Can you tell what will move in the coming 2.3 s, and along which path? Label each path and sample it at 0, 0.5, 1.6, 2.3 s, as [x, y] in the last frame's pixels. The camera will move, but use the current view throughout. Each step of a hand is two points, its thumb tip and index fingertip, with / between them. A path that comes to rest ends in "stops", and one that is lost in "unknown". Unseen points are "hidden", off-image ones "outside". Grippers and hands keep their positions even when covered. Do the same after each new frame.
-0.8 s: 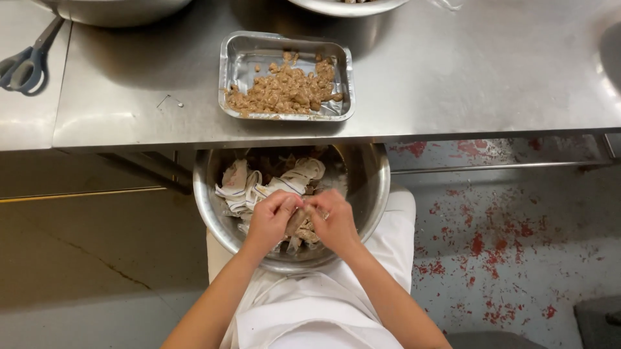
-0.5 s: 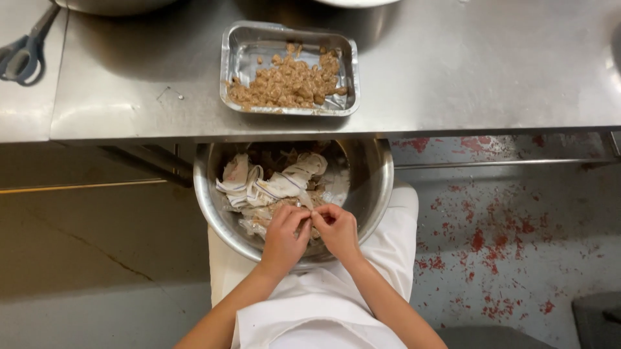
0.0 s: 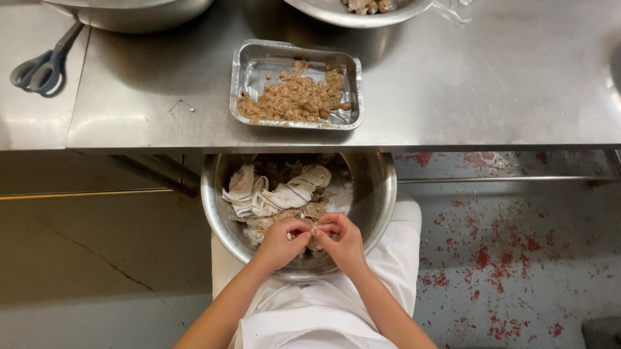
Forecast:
plastic-wrapped piece of brown meat: [313, 236] [319, 228] [285, 229] [312, 205]
white cloth with dark stripes: [277, 194] [277, 194] [278, 189] [270, 181]
left hand: [311, 236]/[313, 231] [307, 205]/[307, 194] [258, 189]/[265, 172] [314, 191]/[323, 188]
right hand: [315, 234]/[317, 221] [323, 217]/[315, 216] [283, 219]/[277, 213] [307, 193]/[304, 204]

